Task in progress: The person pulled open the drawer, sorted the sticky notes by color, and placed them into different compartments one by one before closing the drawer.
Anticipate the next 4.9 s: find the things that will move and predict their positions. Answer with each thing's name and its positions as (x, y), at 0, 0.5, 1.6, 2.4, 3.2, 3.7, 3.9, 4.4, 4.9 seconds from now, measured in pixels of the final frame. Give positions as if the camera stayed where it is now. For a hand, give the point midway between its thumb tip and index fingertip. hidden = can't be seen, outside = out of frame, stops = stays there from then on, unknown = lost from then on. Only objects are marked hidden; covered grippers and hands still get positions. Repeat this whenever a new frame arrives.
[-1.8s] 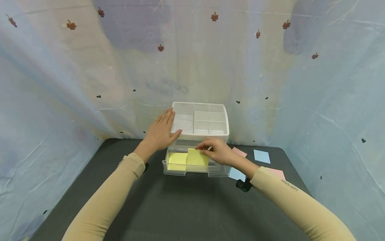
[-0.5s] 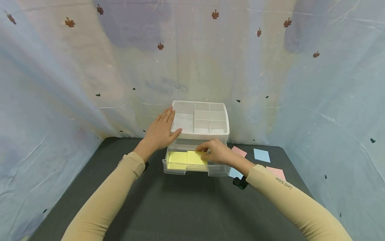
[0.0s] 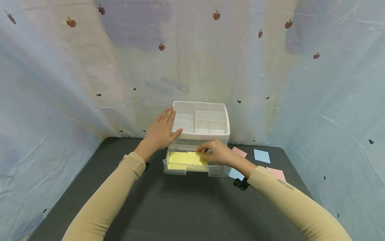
right hand: (196, 156) (199, 151) (232, 148) (259, 159) (284, 177) (292, 187) (290, 190) (288, 193) (288, 193)

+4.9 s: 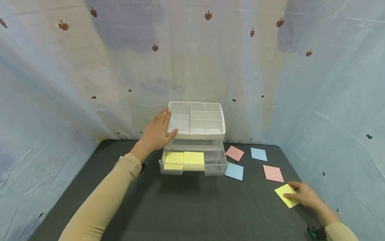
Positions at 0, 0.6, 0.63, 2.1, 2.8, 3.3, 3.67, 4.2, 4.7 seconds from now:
yellow sticky note pad: (288, 195) (288, 195) (288, 195) (283, 181) (271, 169) (261, 158) (255, 152) (244, 147) (236, 143)
right hand: (284, 191) (287, 185) (287, 185) (284, 170) (273, 157) (263, 147) (257, 140) (245, 135) (236, 131)

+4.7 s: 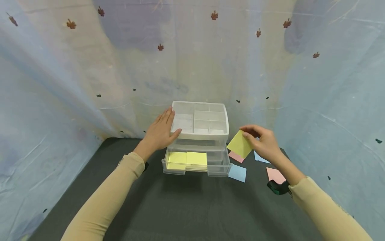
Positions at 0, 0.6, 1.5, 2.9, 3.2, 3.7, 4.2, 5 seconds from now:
yellow sticky note pad: (241, 144) (227, 143) (215, 155) (215, 160) stops
right hand: (240, 132) (224, 131) (207, 145) (204, 153) (204, 155) (203, 155) (205, 149) (202, 158)

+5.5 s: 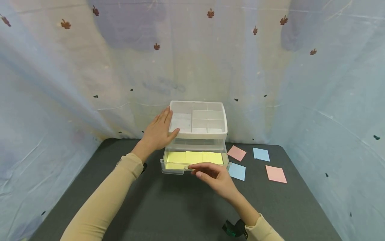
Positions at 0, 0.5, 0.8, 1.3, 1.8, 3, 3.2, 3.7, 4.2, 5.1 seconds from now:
clear plastic drawer: (195, 163) (195, 163) (195, 163) (195, 163) (195, 162) (195, 160) (195, 159) (195, 156) (195, 153) (196, 148)
right hand: (191, 172) (188, 179) (190, 178) (193, 172) (194, 170) (194, 165) (194, 164) (194, 161) (194, 158) (194, 151)

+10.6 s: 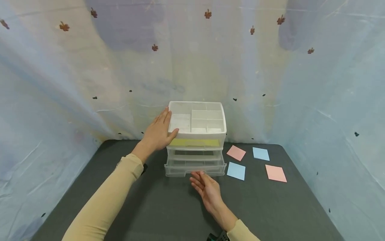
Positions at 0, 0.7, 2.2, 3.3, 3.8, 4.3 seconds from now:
right hand: (195, 172) (192, 179) (220, 188) (235, 168) stops

